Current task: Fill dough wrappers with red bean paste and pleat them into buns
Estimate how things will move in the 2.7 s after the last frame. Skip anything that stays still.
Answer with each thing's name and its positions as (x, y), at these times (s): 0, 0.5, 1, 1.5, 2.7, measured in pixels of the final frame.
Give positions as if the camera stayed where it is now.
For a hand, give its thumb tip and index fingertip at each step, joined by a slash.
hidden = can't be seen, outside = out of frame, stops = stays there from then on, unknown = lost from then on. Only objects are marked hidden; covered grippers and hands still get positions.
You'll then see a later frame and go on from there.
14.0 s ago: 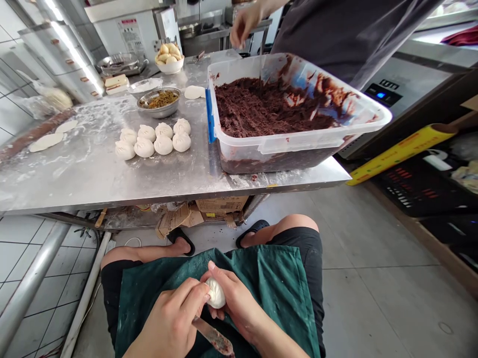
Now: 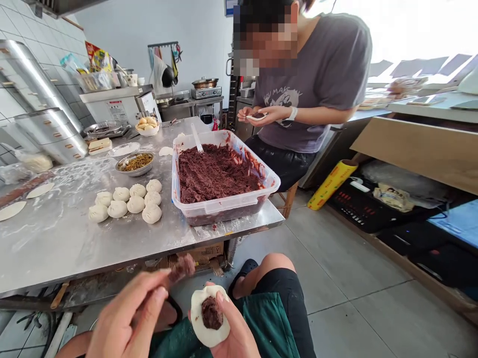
dough wrapper with red bean filling: (211, 315) (215, 316) (220, 317) (192, 343) (191, 355)
flat metal filling spatula: (176, 272) (211, 168) (175, 191) (166, 330) outside
left hand: (165, 297)/(171, 277) (205, 157)/(205, 168) (151, 224)/(165, 202) (179, 321)/(181, 327) (175, 342)/(186, 338)

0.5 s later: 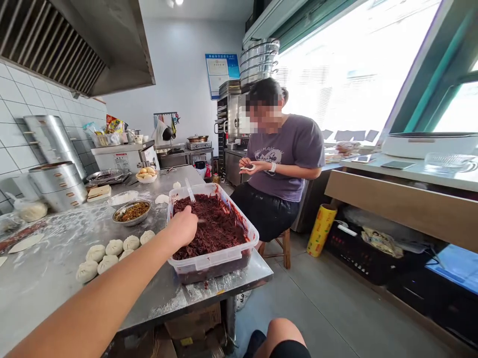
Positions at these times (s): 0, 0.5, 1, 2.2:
flat metal filling spatula: (199, 221) (167, 248) outside outside
left hand: (194, 212)/(193, 221) (145, 282)/(157, 258) outside outside

